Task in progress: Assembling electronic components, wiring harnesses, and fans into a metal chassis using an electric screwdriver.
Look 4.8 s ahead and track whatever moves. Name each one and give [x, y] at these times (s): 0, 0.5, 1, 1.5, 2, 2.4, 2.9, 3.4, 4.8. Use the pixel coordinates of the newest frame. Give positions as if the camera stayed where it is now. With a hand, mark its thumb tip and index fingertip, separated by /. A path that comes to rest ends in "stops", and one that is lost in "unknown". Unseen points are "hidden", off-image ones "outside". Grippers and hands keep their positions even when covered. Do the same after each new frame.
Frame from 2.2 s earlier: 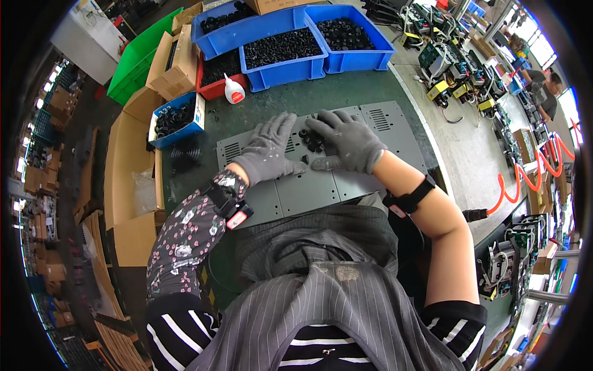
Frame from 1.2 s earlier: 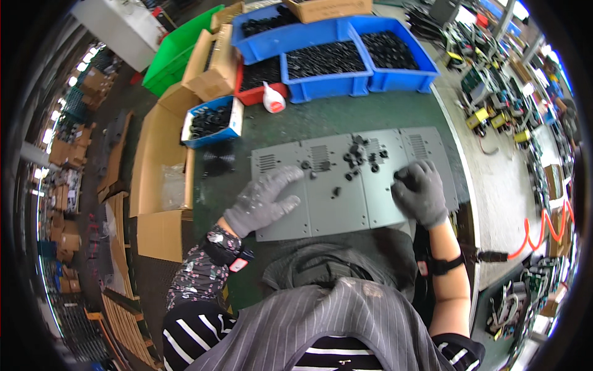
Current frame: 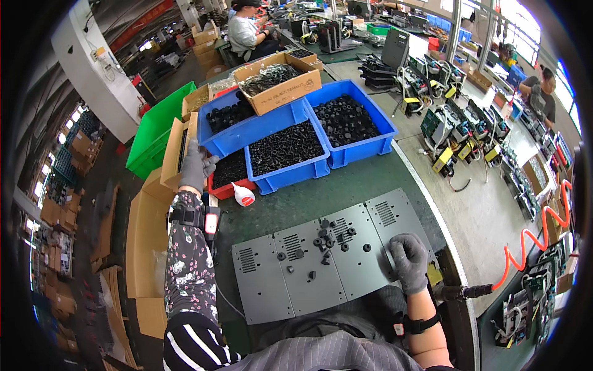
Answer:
pneumatic screwdriver: [456, 293] [456, 293] [456, 293] [456, 293] [456, 293] [456, 293] [456, 293] [456, 292] [466, 205]
handful of black screws: hidden hidden hidden hidden hidden hidden [203, 162] [192, 178] [279, 279]
left hand: [192, 139]/[206, 145] [208, 129]/[219, 136] [202, 134]/[215, 141] [223, 154]/[218, 148] [217, 166]/[219, 161] [206, 150]/[207, 151] [199, 154]/[204, 150] [189, 160]/[200, 151] [271, 263]/[285, 259]
right hand: [395, 246]/[395, 245] [392, 250]/[392, 247] [395, 246]/[394, 246] [389, 248]/[390, 246] [385, 247]/[385, 245] [383, 248]/[383, 245] [401, 304]/[393, 297] [439, 295]/[448, 284] [444, 205]/[448, 192]

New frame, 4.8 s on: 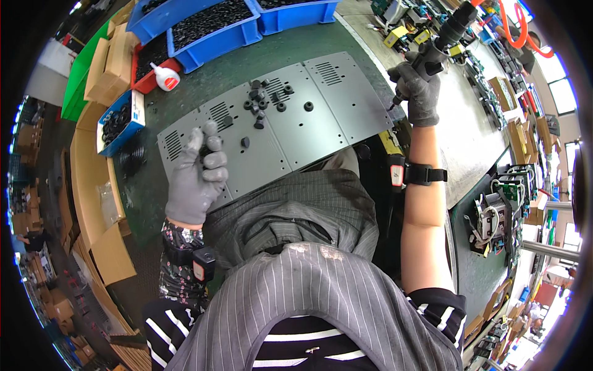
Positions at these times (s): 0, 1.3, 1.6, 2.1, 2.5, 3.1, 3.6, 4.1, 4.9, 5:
pneumatic screwdriver: [429, 60] [362, 95] [304, 52] [196, 21] [162, 39] [188, 40] [259, 49] [278, 62] [240, 109] [249, 101]
black rubber foot: [209, 130] [209, 130] [212, 125] hidden hidden hidden hidden hidden [192, 120] [192, 120]
small black screw: hidden [257, 162] [234, 154] [188, 117] [195, 115] hidden hidden hidden hidden hidden
left hand: [193, 134]/[209, 127] [249, 155]/[262, 164] [214, 134]/[209, 122] [209, 120]/[207, 112] [213, 118]/[207, 114] [225, 106]/[222, 99] [189, 94]/[195, 98] [200, 146]/[205, 133] [210, 144]/[224, 170] [213, 144]/[230, 171]
right hand: [400, 67]/[405, 57] [368, 90]/[348, 57] [301, 58]/[277, 39] [175, 52]/[184, 41] [155, 80]/[163, 66] [180, 63]/[182, 46] [243, 48]/[237, 31] [271, 68]/[264, 40] [237, 119]/[229, 71] [249, 110]/[237, 67]

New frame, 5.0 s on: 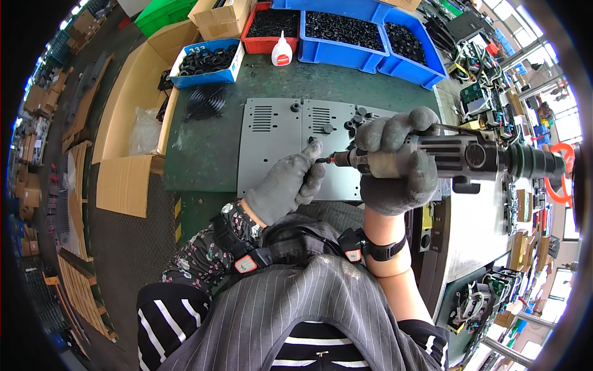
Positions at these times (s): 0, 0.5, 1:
pneumatic screwdriver: [438, 158] [440, 133] [398, 79]
small black screw: [320, 160] [332, 157] [301, 139]
left hand: [314, 143]/[317, 175] [313, 143]/[308, 136] [259, 117]/[258, 108]
right hand: [421, 157]/[416, 115] [438, 130]/[423, 105] [375, 80]/[366, 62]

